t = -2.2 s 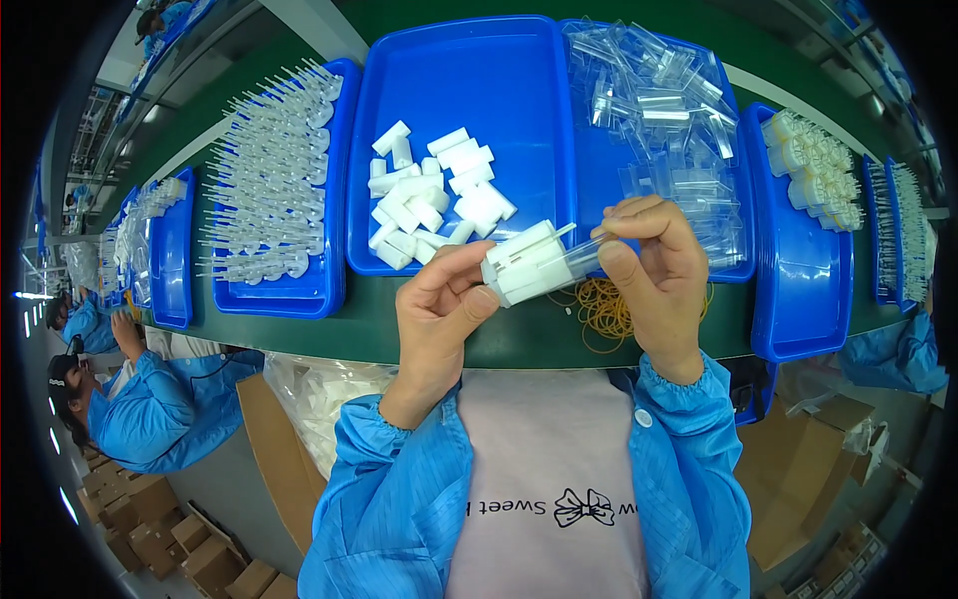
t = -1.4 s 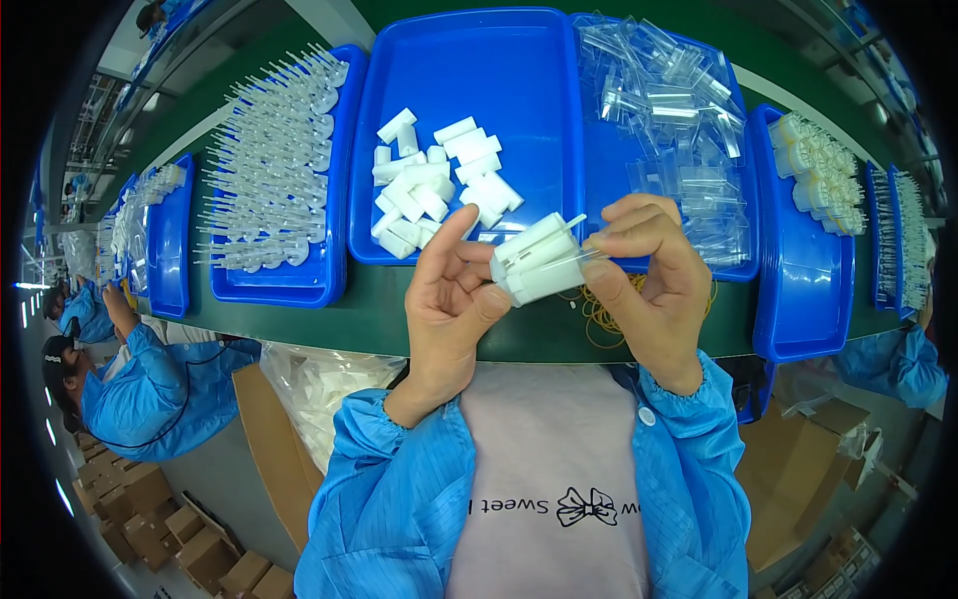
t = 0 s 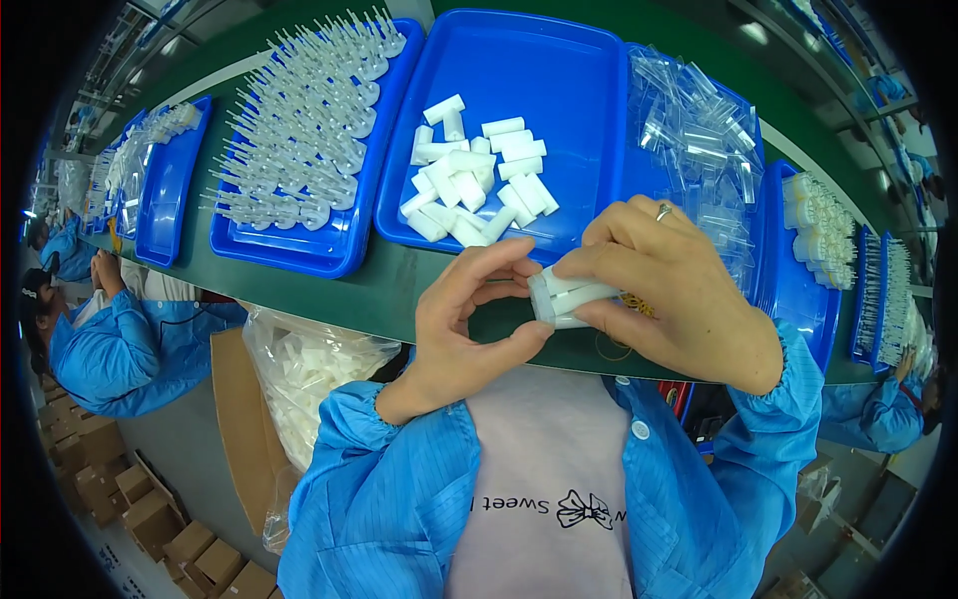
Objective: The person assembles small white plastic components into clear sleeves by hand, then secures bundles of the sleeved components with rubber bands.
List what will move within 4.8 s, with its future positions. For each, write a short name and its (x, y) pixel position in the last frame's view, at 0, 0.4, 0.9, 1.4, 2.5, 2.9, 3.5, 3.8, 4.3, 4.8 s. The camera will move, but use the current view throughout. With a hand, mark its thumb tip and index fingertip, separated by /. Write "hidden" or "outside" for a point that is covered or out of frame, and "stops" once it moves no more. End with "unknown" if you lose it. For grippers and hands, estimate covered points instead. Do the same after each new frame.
white component bundle on pronged holder: (572, 298) (529, 248) (531, 228) (532, 239) (571, 290) (523, 276) (535, 283) stops
clear plastic sleeve: hidden hidden hidden (669, 226) (659, 267) (604, 268) (617, 288) (614, 278) (604, 288) (605, 285)
left hand: (543, 330)/(527, 240) (497, 279)/(495, 208) (497, 257)/(519, 202) (501, 242)/(530, 199) (569, 322)/(562, 255) (531, 315)/(510, 246) (547, 321)/(529, 261) (545, 325)/(537, 275) (533, 310)/(541, 271) (535, 306)/(545, 274)
right hand: (593, 311)/(582, 287) (678, 194)/(681, 169) (651, 236)/(648, 208) (662, 229)/(656, 195) (673, 279)/(685, 238) (606, 286)/(625, 238) (613, 313)/(638, 266) (616, 295)/(637, 250) (605, 307)/(627, 261) (614, 297)/(623, 253)

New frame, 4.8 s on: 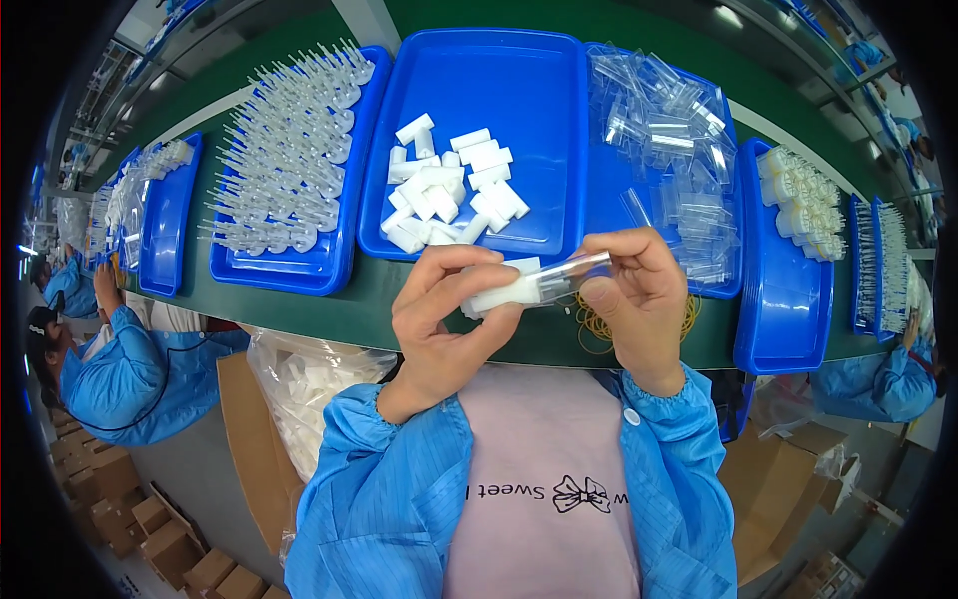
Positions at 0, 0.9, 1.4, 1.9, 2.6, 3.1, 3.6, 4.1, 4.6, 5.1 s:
white component bundle on pronged holder: (504, 288) (505, 282) (527, 256) (542, 275) (539, 272) (518, 255) (532, 275) (541, 271) (552, 284) (541, 277)
clear plastic sleeve: (570, 277) (559, 279) (587, 257) (565, 290) (544, 290) hidden hidden hidden hidden hidden
clear plastic sleeve: (635, 208) (635, 208) (635, 208) (635, 208) (635, 208) (629, 220) (620, 237) (618, 248) (613, 249) (598, 264)
left hand: (508, 305)/(510, 272) (507, 301)/(505, 265) (497, 281)/(486, 232) (510, 301)/(496, 251) (511, 300)/(501, 255) (483, 287)/(463, 230) (508, 316)/(482, 243) (517, 319)/(508, 245) (529, 331)/(540, 278) (512, 322)/(521, 270)
right hand: (580, 287)/(586, 245) (565, 296)/(579, 253) (606, 260)/(604, 227) (600, 282)/(609, 274) (580, 288)/(585, 276) (616, 209)/(609, 176) (642, 238)/(636, 202) (637, 250)/(635, 212) (627, 249)/(634, 209) (626, 256)/(627, 221)

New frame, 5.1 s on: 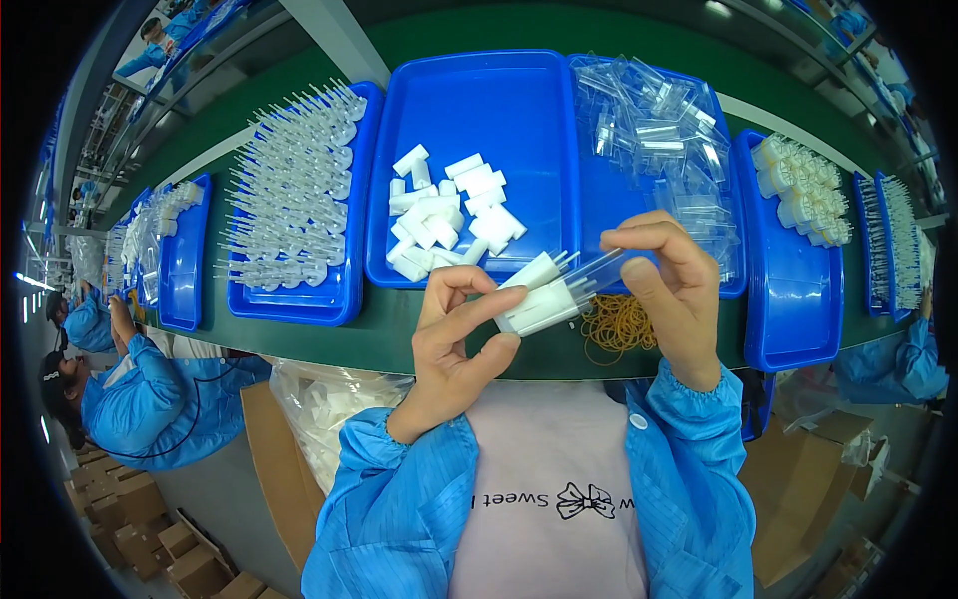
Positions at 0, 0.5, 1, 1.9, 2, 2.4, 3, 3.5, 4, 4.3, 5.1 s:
white component bundle on pronged holder: (536, 297) (529, 281) (528, 289) (539, 311) (540, 313) (541, 316) (557, 298) (535, 273) (521, 276) (529, 284) (533, 299)
clear plastic sleeve: (590, 279) (583, 280) (576, 291) (554, 322) (550, 324) (548, 329) hidden hidden hidden hidden hidden
left hand: (512, 342)/(516, 291) (508, 316)/(493, 263) (502, 317)/(484, 262) (523, 357)/(493, 298) (521, 357)/(492, 298) (525, 367)/(496, 306) (543, 335)/(540, 301) (515, 296)/(526, 257) (480, 297)/(507, 260) (493, 310)/(509, 263) (529, 348)/(501, 278)
right hand: (615, 269)/(613, 234) (610, 271)/(613, 251) (606, 285)/(616, 269) (588, 335)/(603, 318) (583, 337)/(599, 321) (574, 343)/(588, 321) (547, 327)/(559, 257) (558, 312)/(558, 217) (614, 176)/(608, 138) (621, 214)/(612, 182) (622, 261)/(610, 245)

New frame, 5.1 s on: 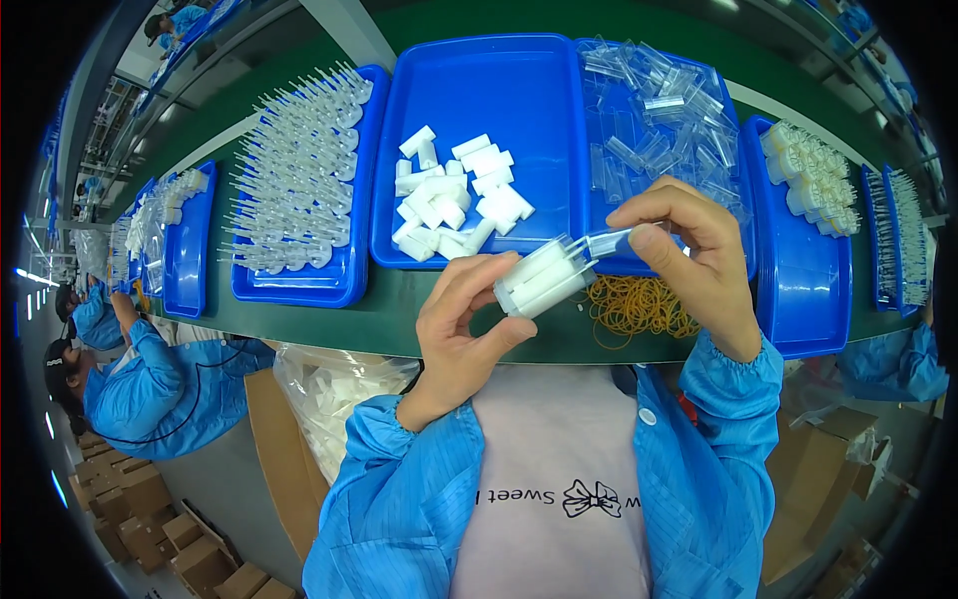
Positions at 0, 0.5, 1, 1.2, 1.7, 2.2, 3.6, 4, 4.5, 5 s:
white component bundle on pronged holder: (542, 277) (544, 278) (545, 276) (542, 276) (537, 270) (553, 284) (497, 295) (478, 292) (534, 316) (513, 305)
clear plastic sleeve: (614, 241) (616, 244) (601, 246) (598, 249) (583, 251) (566, 286) hidden hidden hidden hidden
left hand: (537, 328)/(509, 255) (544, 333)/(517, 262) (545, 327)/(532, 269) (537, 323)/(536, 279) (533, 315)/(533, 271) (541, 316)/(523, 213) (551, 321)/(542, 287) (539, 310)/(517, 281) (572, 330)/(562, 298) (563, 319)/(553, 290)
right hand: (633, 237)/(620, 221) (627, 223)/(617, 229) (603, 235)/(600, 231) (601, 236)/(595, 233) (611, 238)/(602, 222) (606, 259)/(597, 245) (591, 316)/(585, 266) (578, 308)/(583, 307) (582, 315)/(588, 313) (577, 320)/(582, 324)

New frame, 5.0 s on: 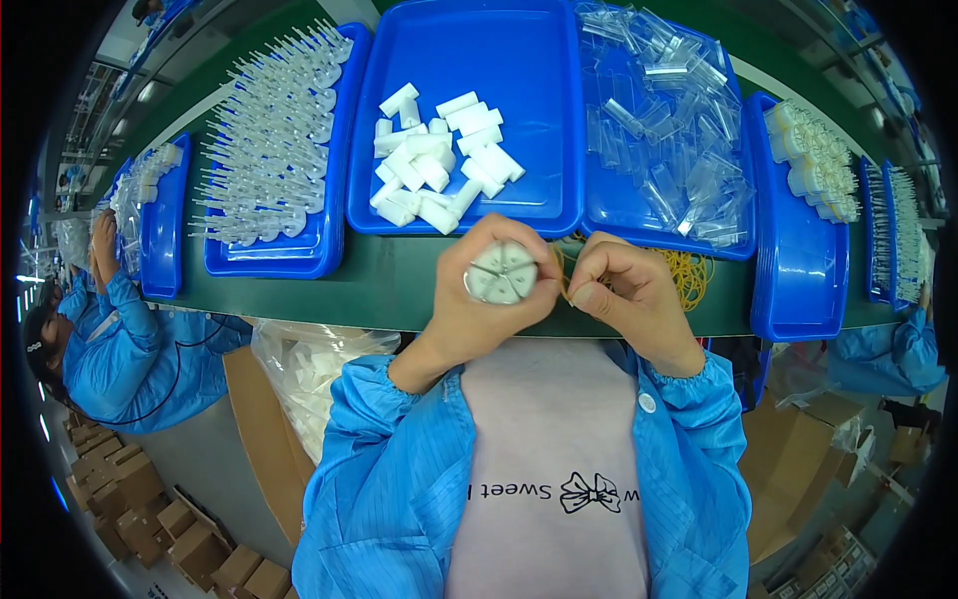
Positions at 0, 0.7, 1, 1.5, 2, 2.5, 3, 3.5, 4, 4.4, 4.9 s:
white component bundle on pronged holder: (501, 274) (502, 276) (480, 246) (431, 272) (425, 259) (509, 303) (463, 277) (487, 265) (515, 252) (536, 242) (496, 284)
yellow rubber band: (563, 279) (538, 324) (517, 296) (469, 315) (492, 317) (519, 320) (577, 220) (522, 237) (534, 252) (544, 264) (584, 313)
left hand: (557, 290)/(546, 257) (539, 325)/(539, 267) (509, 265)/(506, 222) (462, 286)/(453, 249) (451, 269)/(446, 227) (537, 307)/(552, 277) (514, 300)/(506, 198) (537, 298)/(516, 166) (588, 248)/(597, 221) (587, 274)/(579, 226) (556, 311)/(537, 286)
right hand: (572, 291)/(576, 295) (617, 263)/(604, 276) (636, 220)/(619, 243) outside outside (550, 323)/(540, 298) (595, 192)/(608, 199) (522, 191)/(534, 190) (515, 291)/(508, 281) (589, 338)/(570, 326) (748, 346)/(703, 358)

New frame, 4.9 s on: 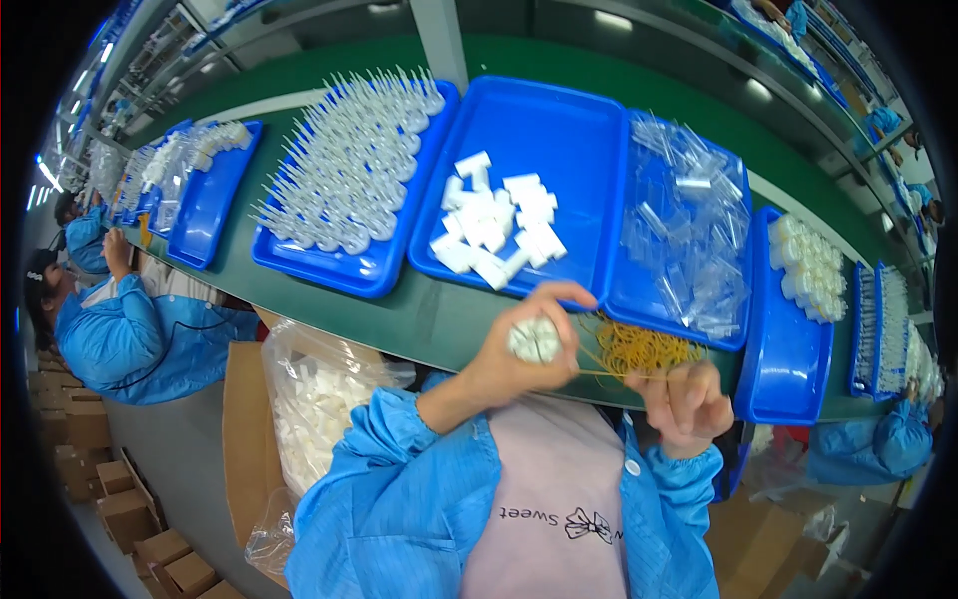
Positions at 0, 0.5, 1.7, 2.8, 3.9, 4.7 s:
white component bundle on pronged holder: (533, 340) (573, 354) (582, 354) (596, 404) (586, 389) (568, 351)
yellow rubber band: (602, 371) hidden (577, 353) (593, 404) (680, 347) (687, 350)
left hand: (576, 369)/(567, 347) (566, 347)/(587, 290) (567, 361)/(583, 331) (591, 394)/(609, 389) (577, 358)/(598, 380) (589, 390)/(588, 351)
right hand: (728, 405)/(692, 411) (573, 382)/(583, 317) (616, 390)/(619, 345) (634, 367)/(624, 341) (688, 334)/(673, 344) (703, 340)/(691, 349)

